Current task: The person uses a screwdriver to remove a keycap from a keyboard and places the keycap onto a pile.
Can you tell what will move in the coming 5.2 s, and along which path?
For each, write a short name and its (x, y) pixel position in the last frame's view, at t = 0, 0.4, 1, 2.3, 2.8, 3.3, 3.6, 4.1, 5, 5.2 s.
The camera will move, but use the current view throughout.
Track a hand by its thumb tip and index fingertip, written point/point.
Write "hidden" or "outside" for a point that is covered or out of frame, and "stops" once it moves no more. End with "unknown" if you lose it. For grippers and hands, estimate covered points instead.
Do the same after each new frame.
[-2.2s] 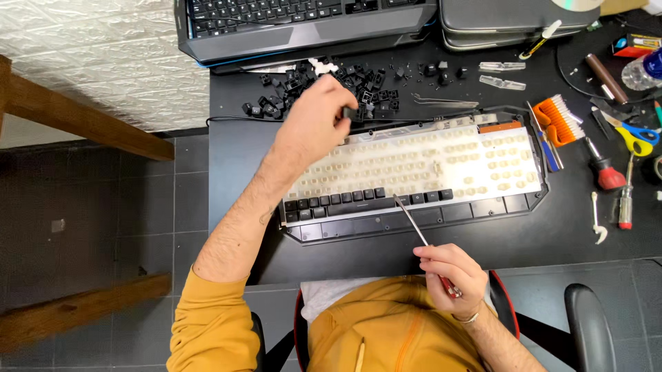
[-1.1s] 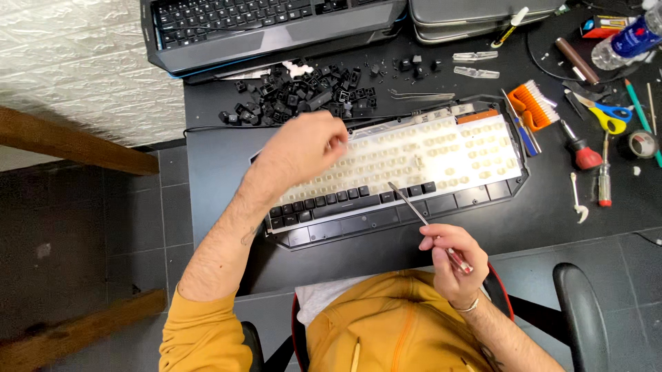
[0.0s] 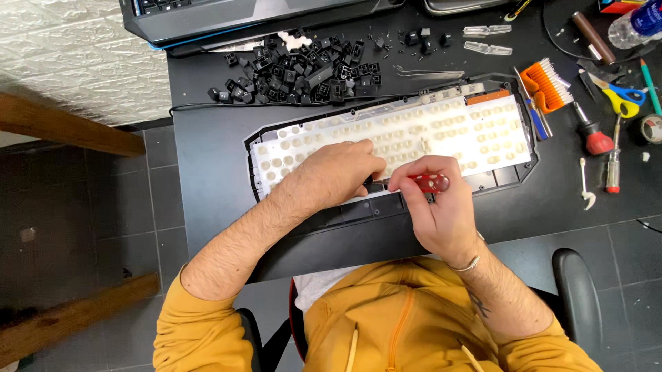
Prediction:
red-handled screwdriver: (412, 184) (403, 192) (397, 224) (402, 234) (407, 229) (413, 203) (399, 197) (386, 187) (381, 238) (383, 237)
black keycap: (368, 181) (368, 181) (367, 179) (264, 66) (261, 64) hidden hidden hidden hidden hidden
left hand: (361, 195)/(371, 179) (362, 195)/(371, 180) (362, 196)/(371, 179) (262, 72)/(271, 57) (247, 73)/(269, 59) (354, 193)/(349, 165) (352, 193)/(356, 173) stops
right hand: (405, 176)/(411, 170) (391, 189)/(396, 189) (386, 237)/(389, 236) (403, 252)/(399, 244) (410, 247)/(407, 242) (422, 212)/(438, 203) (398, 197)/(410, 185) (372, 185)/(380, 180) (380, 259)/(379, 260) (386, 261)/(382, 262)

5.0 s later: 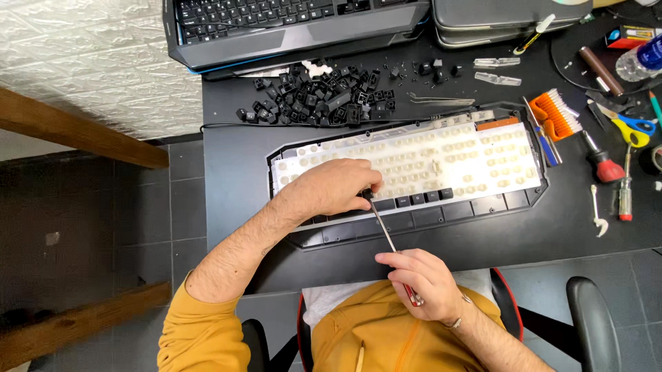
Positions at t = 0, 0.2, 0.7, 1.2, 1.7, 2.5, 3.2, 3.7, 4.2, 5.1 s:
red-handled screwdriver: (396, 255) (398, 255) (407, 254) (413, 253) (419, 229) (397, 206) (377, 251) (376, 257) (383, 254) (394, 248)
black keycap: (366, 193) (365, 195) (324, 92) hidden hidden hidden hidden hidden hidden hidden
black keycap: (358, 200) (358, 200) (358, 200) (358, 200) (358, 200) (359, 197) (358, 196) (356, 195) (278, 120) hidden
left hand: (368, 211)/(372, 195) (368, 208)/(370, 196) (330, 104)/(333, 102) (345, 136)/(345, 131) (362, 206)/(359, 191) (362, 210)/(363, 195) (361, 211)/(364, 196) (355, 202)/(362, 191) (284, 130)/(282, 113) (283, 130)/(289, 127)
right hand: (395, 277)/(394, 277) (401, 278)/(397, 280) (408, 280)/(404, 280) (417, 278)/(413, 277) (435, 244)/(433, 239) (387, 206)/(390, 203) (376, 272)/(375, 275) (386, 280)/(366, 278) (385, 276)/(377, 279) (398, 274)/(391, 271)

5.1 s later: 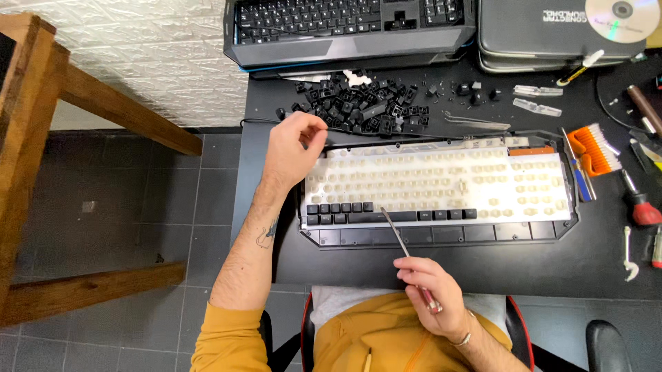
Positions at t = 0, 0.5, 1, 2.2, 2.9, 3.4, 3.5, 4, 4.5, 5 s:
red-handled screwdriver: (410, 259) (418, 237) (401, 216) (381, 263) (390, 260) (397, 260) (396, 259) (398, 260) (407, 253) (395, 242)
black keycap: (368, 207) (368, 207) (371, 206) (368, 203) (369, 201) (336, 139) (312, 116) (302, 109) hidden hidden
left hand: (318, 132)/(324, 130) (372, 220)/(366, 198) (372, 220)/(378, 204) (367, 213)/(374, 204) (364, 205)/(376, 206) (336, 145)/(348, 140) (312, 129)/(319, 112) (298, 124)/(301, 99) (352, 206)/(354, 195) (356, 222)/(361, 204)
right hand: (411, 285)/(404, 281) (424, 248)/(432, 239) (401, 217)/(406, 207) (385, 284)/(379, 287) (394, 284)/(383, 285) (394, 282)/(389, 285) (396, 281)/(388, 285) (395, 281)/(389, 282) (408, 282)/(403, 270) (397, 249)/(398, 238)

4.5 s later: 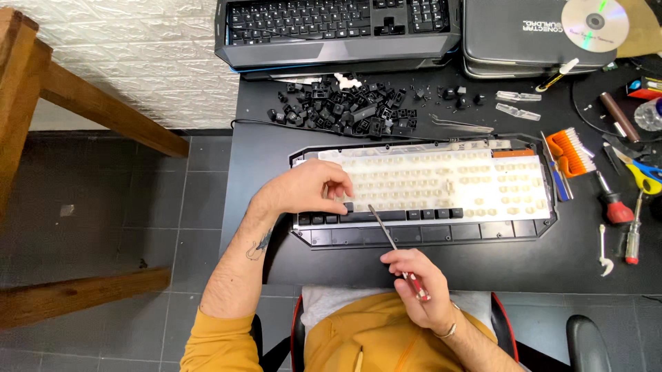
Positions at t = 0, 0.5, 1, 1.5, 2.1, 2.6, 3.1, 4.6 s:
red-handled screwdriver: (398, 253) (387, 242) (380, 207) (363, 244) (358, 261) (379, 258) (391, 247) (395, 251)
black keycap: (349, 207) (349, 207) (349, 206) (348, 204) (349, 204) (327, 148) (280, 117) hidden
left hand: (344, 207)/(347, 197) (348, 223)/(353, 206) (347, 222)/(352, 205) (347, 223)/(353, 205) (344, 210)/(354, 205) (332, 162)/(332, 148) (277, 122)/(283, 113) (339, 222)/(337, 206)
right hand: (399, 282)/(395, 270) (389, 248)/(390, 237) (375, 203)/(375, 204) (356, 258)/(356, 261) (350, 287)/(344, 277) (374, 283)/(373, 270) (393, 269)/(387, 268) (398, 273)/(402, 269)

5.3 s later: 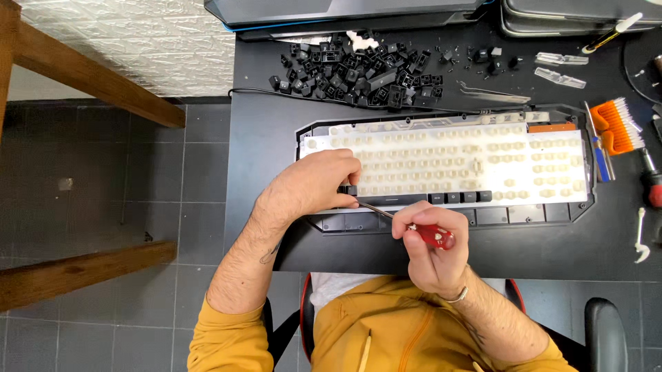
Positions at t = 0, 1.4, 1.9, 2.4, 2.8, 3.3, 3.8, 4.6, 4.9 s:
red-handled screwdriver: (405, 223) (386, 234) (389, 243) (385, 249) (392, 249) (390, 249) (392, 248) (397, 233) (386, 218)
black keycap: (351, 190) (350, 188) (352, 188) (351, 188) (340, 134) (289, 79) hidden hidden hidden
left hand: (354, 206)/(350, 187) (356, 213)/(348, 187) (356, 211)/(348, 184) (346, 193)/(347, 187) (341, 146)/(341, 139) (291, 89)/(287, 74) (300, 100)/(302, 93) (339, 206)/(334, 185) (339, 205)/(335, 188)
right hand: (411, 230)/(415, 222) (385, 252)/(379, 253) (395, 274)/(393, 273) (396, 279)/(386, 282) (399, 282)/(391, 283) (398, 282)/(391, 284) (400, 281)/(391, 281) (414, 251)/(414, 248) (394, 223)/(399, 225)

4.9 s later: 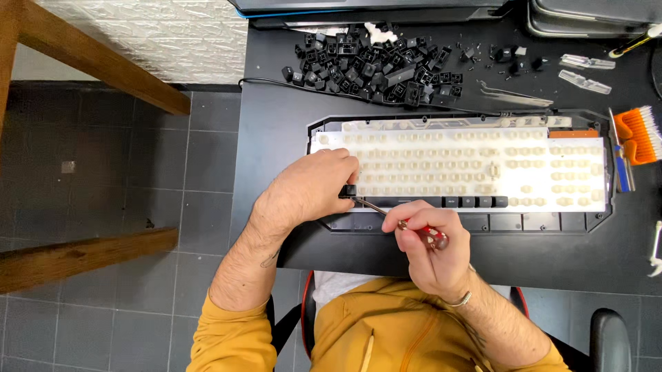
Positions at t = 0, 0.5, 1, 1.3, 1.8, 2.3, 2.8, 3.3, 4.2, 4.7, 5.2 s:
red-handled screwdriver: (399, 222) (390, 214) (381, 241) (371, 244) (375, 246) (437, 256) (444, 250) (445, 247) (384, 222) (365, 197) (363, 212)
black keycap: (350, 190) (348, 189) (349, 190) (348, 188) (364, 184) (369, 183) (311, 87) (310, 91) (307, 101) stops
left hand: (349, 204)/(345, 187) (349, 204)/(345, 187) (346, 203)/(347, 186) (346, 203)/(347, 185) (348, 203)/(348, 185) (372, 191)/(373, 189) (314, 93)/(312, 87) (313, 85)/(321, 84) (331, 203)/(339, 186) stops
right hand: (408, 229)/(413, 230) (386, 215)/(391, 217) (381, 260)/(385, 267) (367, 269)/(372, 272) (375, 275)/(375, 277) (445, 291)/(443, 294) (456, 283)/(454, 283) (456, 280)/(452, 280) (388, 232)/(388, 232) (355, 193)/(361, 193) (356, 210)/(360, 211)

